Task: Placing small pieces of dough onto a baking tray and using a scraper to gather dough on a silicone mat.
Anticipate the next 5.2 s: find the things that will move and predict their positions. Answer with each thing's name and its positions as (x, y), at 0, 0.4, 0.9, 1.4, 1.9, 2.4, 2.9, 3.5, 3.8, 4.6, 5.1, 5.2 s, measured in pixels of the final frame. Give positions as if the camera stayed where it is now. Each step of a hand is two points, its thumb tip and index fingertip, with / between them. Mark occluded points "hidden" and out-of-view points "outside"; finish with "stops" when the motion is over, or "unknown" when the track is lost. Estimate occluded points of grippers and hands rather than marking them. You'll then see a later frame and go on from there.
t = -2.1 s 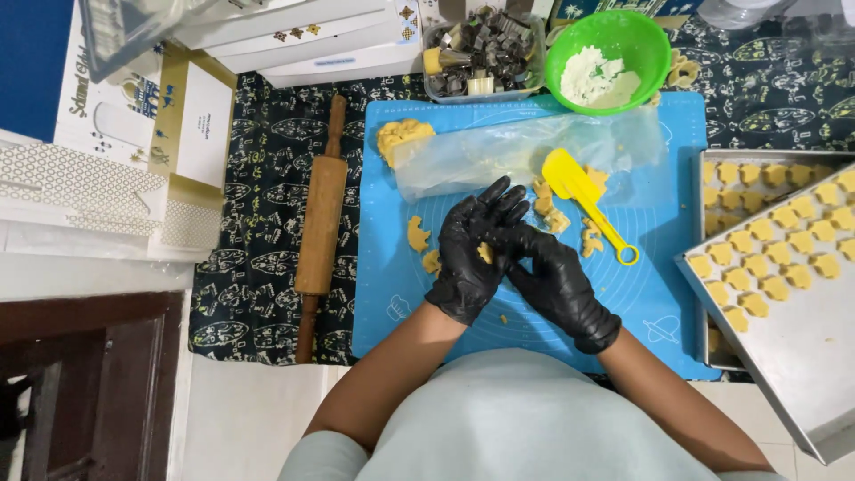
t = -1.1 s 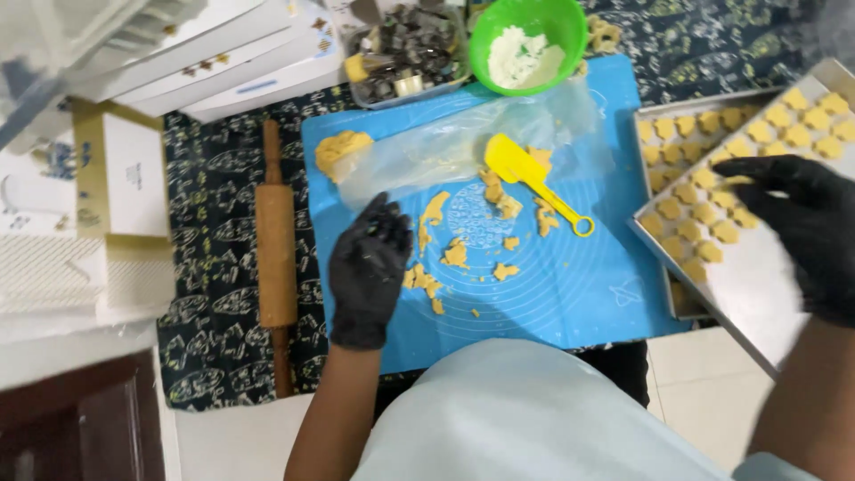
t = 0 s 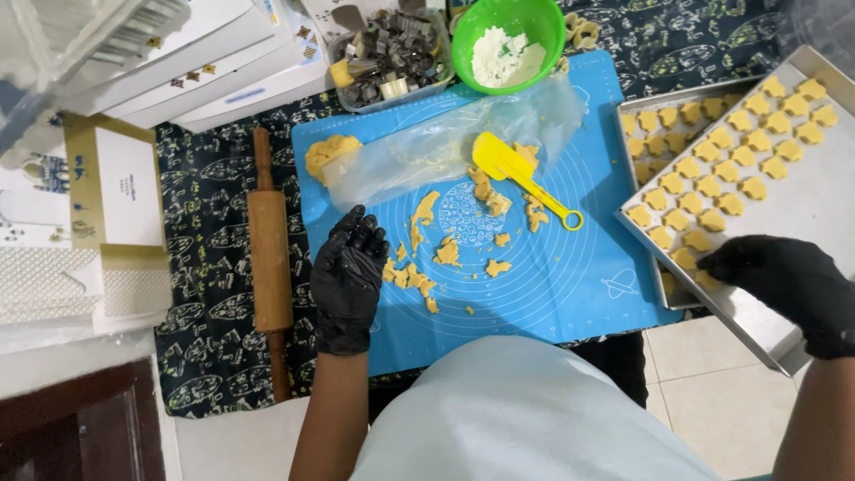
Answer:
small flower-shaped dough cookie: (710, 251) (707, 279) stops
small metal cookie cutter: hidden hidden hidden (474, 215) (456, 221) (463, 220) (462, 219) (459, 217) (465, 214) (465, 219) (451, 222) (440, 219)
left hand: (339, 239)/(357, 213) (376, 256)/(351, 220) (430, 254)/(413, 217) (468, 222)/(468, 201) (447, 222)/(449, 202) (457, 220)/(457, 204) (459, 219)/(462, 207) (447, 224)/(454, 213) (448, 231)/(454, 213) (473, 230)/(462, 209) (445, 224)/(444, 213) (433, 221)/(429, 210)
right hand: (727, 275)/(716, 261) (614, 240)/(582, 201) (484, 223)/(500, 195) (482, 228)/(490, 197) (475, 215)/(481, 197) (458, 227)/(472, 220) (461, 224)/(466, 207) (492, 213)/(494, 196) (478, 223)/(489, 216) (452, 224)/(460, 222) (491, 200)/(490, 175) (519, 190)/(519, 160)

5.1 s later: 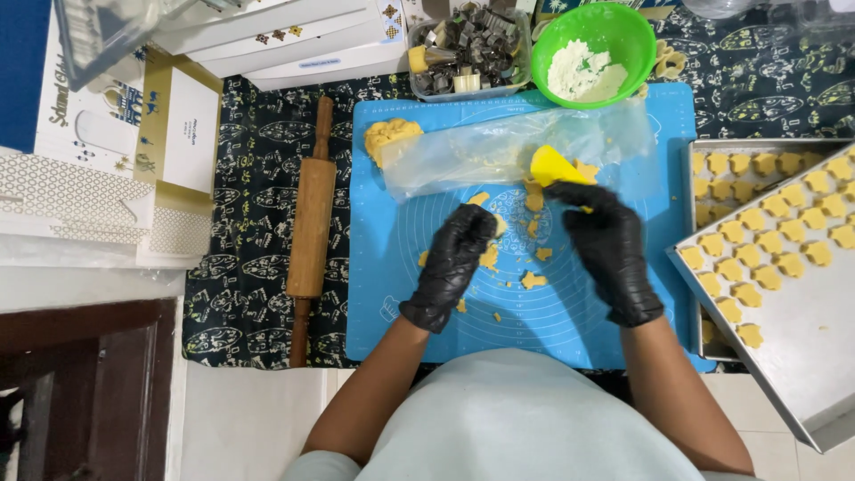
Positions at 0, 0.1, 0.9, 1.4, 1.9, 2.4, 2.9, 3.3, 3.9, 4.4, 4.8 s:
yellow spatula scraper: (566, 176) (574, 187) (655, 220) (618, 227) (629, 228) (597, 222) (551, 227) (591, 228) (560, 201) (484, 227) (449, 218)
small metal cookie cutter: (497, 226) (486, 221) (423, 209) stops
bunch of yellow dough scraps: (510, 244) (510, 244) (510, 244) (542, 247) (556, 234) (542, 240) (540, 244) (530, 240) (495, 251) (488, 258) (489, 258)
left hand: (492, 227)/(493, 216) (481, 222)/(478, 210) (492, 229)/(493, 213) (564, 197)/(562, 158) (570, 215)/(568, 191) (485, 232)/(478, 196) (498, 208)/(502, 169) (491, 230)/(492, 193) (435, 246)/(436, 211) (367, 269)/(347, 244) (371, 257)/(345, 235)
right hand: (545, 212)/(550, 187) (574, 207)/(581, 177) (636, 264)/(649, 239) (610, 253)/(637, 228) (627, 260)/(643, 249) (625, 235)/(625, 254) (584, 219)/(596, 214) (606, 266)/(620, 248) (583, 229)/(583, 217) (524, 233)/(509, 219) (483, 210)/(474, 199)

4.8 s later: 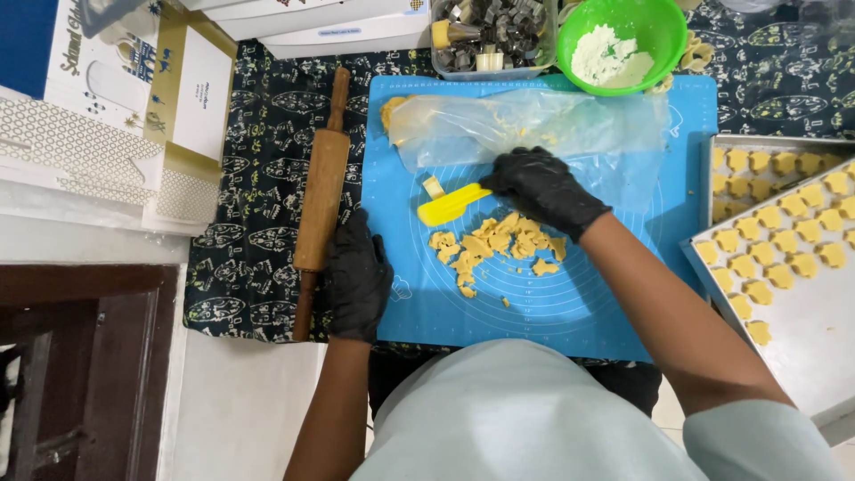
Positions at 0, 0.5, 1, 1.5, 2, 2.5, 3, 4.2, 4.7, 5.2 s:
yellow spatula scraper: (461, 199) (494, 240) (529, 306) (519, 266) (530, 253) (560, 243) (559, 242) (506, 246) (517, 278) (542, 257)
bunch of yellow dough scraps: (498, 242) (519, 250) (521, 242) (527, 234) (536, 228) (538, 243) (530, 248) (531, 233) (530, 236) (532, 224)
left hand: (378, 235)/(354, 211) (427, 255)/(426, 217) (436, 229)/(474, 198) (389, 233)/(428, 195) (400, 222)/(464, 193) (438, 215)/(509, 197) (405, 219)/(480, 194) (383, 239)/(400, 215) (403, 241)/(430, 215) (485, 241)/(482, 209)
right hand: (495, 193)/(486, 182) (507, 222)/(514, 208) (572, 315)/(562, 295) (546, 285)/(557, 282) (549, 280)/(555, 269) (591, 271)/(589, 276) (570, 268)/(595, 275) (523, 295)/(524, 263) (550, 300)/(546, 293) (577, 294)/(573, 265)

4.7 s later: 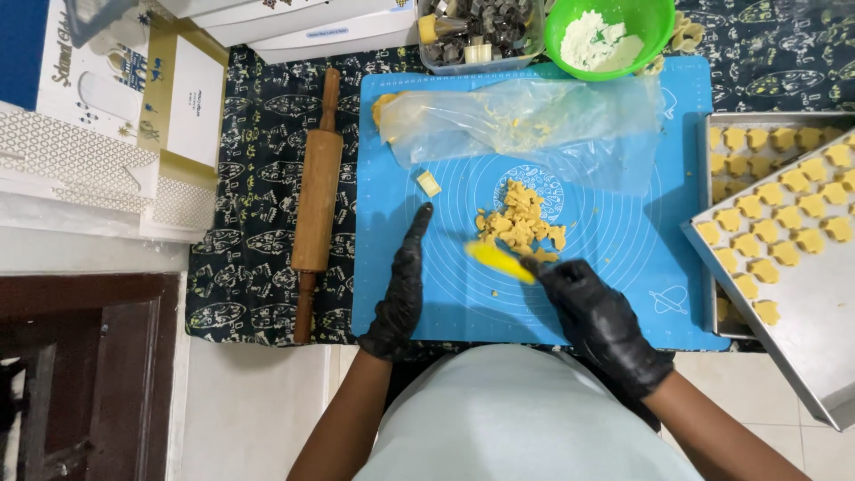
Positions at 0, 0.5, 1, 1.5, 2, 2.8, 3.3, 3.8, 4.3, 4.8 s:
yellow spatula scraper: (510, 266) (534, 244) (622, 236) (628, 228) (623, 233) (557, 217) (533, 205) (528, 213) (546, 235) (554, 245)
bunch of yellow dough scraps: (521, 223) (523, 211) (525, 225) (529, 225) (533, 223) (526, 210) (521, 201) stops
left hand: (396, 236)/(421, 208) (478, 233)/(473, 200) (506, 236)/(496, 192) (529, 246)/(508, 194) (522, 234)/(513, 189) (523, 234)/(507, 188) (511, 205)/(514, 177) (534, 222)/(520, 184) (536, 223)/(525, 189) (535, 218)/(531, 183)
right hand: (544, 286)/(541, 280) (571, 279)/(566, 250) (629, 281)/(639, 253) (621, 269)/(622, 262) (620, 280)/(631, 256) (574, 254)/(576, 254) (555, 257)/(553, 235) (557, 268)/(552, 246) (592, 280)/(579, 268) (601, 291)/(590, 272)

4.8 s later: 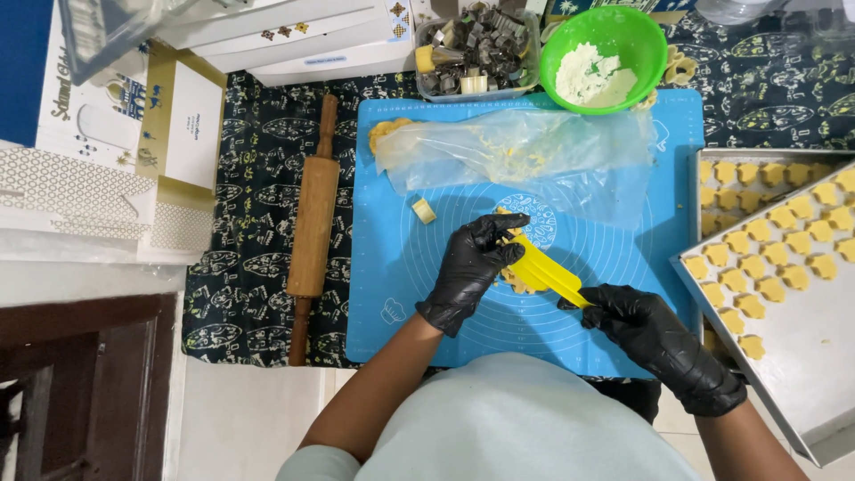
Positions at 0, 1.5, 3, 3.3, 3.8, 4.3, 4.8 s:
yellow spatula scraper: (549, 273) (600, 224) stops
bunch of yellow dough scraps: (517, 274) (517, 274) (517, 274) (517, 274) (517, 274) (517, 274) (477, 249)
left hand: (531, 248)/(528, 213) (530, 257)/(518, 193) (450, 225)/(479, 193) (440, 224)/(483, 201) (420, 230)/(487, 205) (409, 224)/(486, 210) (447, 238)/(460, 202)
right hand: (595, 317)/(585, 297) (528, 235)/(507, 224) (519, 251)/(518, 230) (523, 246)/(515, 223) (514, 232)/(519, 225) (501, 234)/(505, 229) (458, 281)/(489, 207)

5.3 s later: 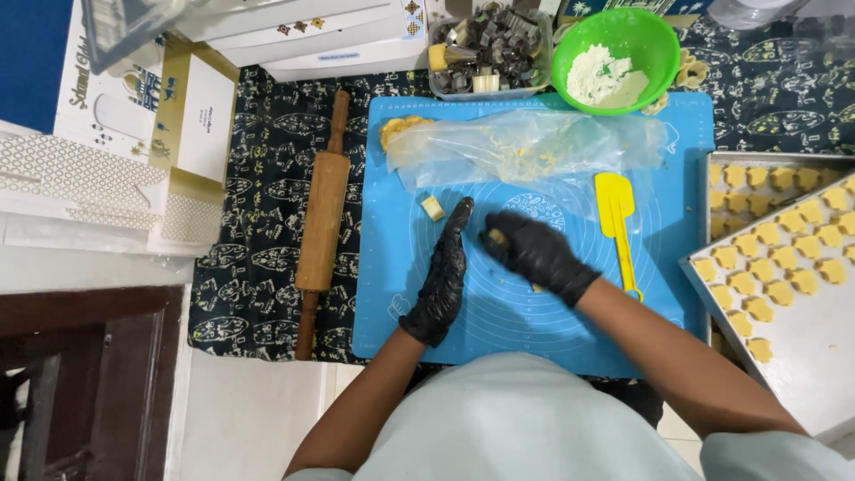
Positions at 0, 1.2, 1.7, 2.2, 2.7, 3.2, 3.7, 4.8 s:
bunch of yellow dough scraps: (497, 239) (550, 215) (485, 212) (483, 260) (533, 229) (570, 228) (559, 225) (557, 233)
left hand: (473, 234)/(469, 204) (456, 240)/(467, 207) (448, 237)/(459, 206) (449, 239)/(459, 210) (450, 235)/(459, 207) (465, 251)/(470, 212) (468, 231)/(486, 199) (453, 223)/(493, 203)
right hand: (484, 235)/(493, 218) (533, 225)/(536, 209) (480, 232)/(470, 199) (472, 279)/(494, 253) (536, 243)/(520, 218) (579, 194)/(535, 186) (551, 213)/(546, 189) (566, 196)/(536, 193)

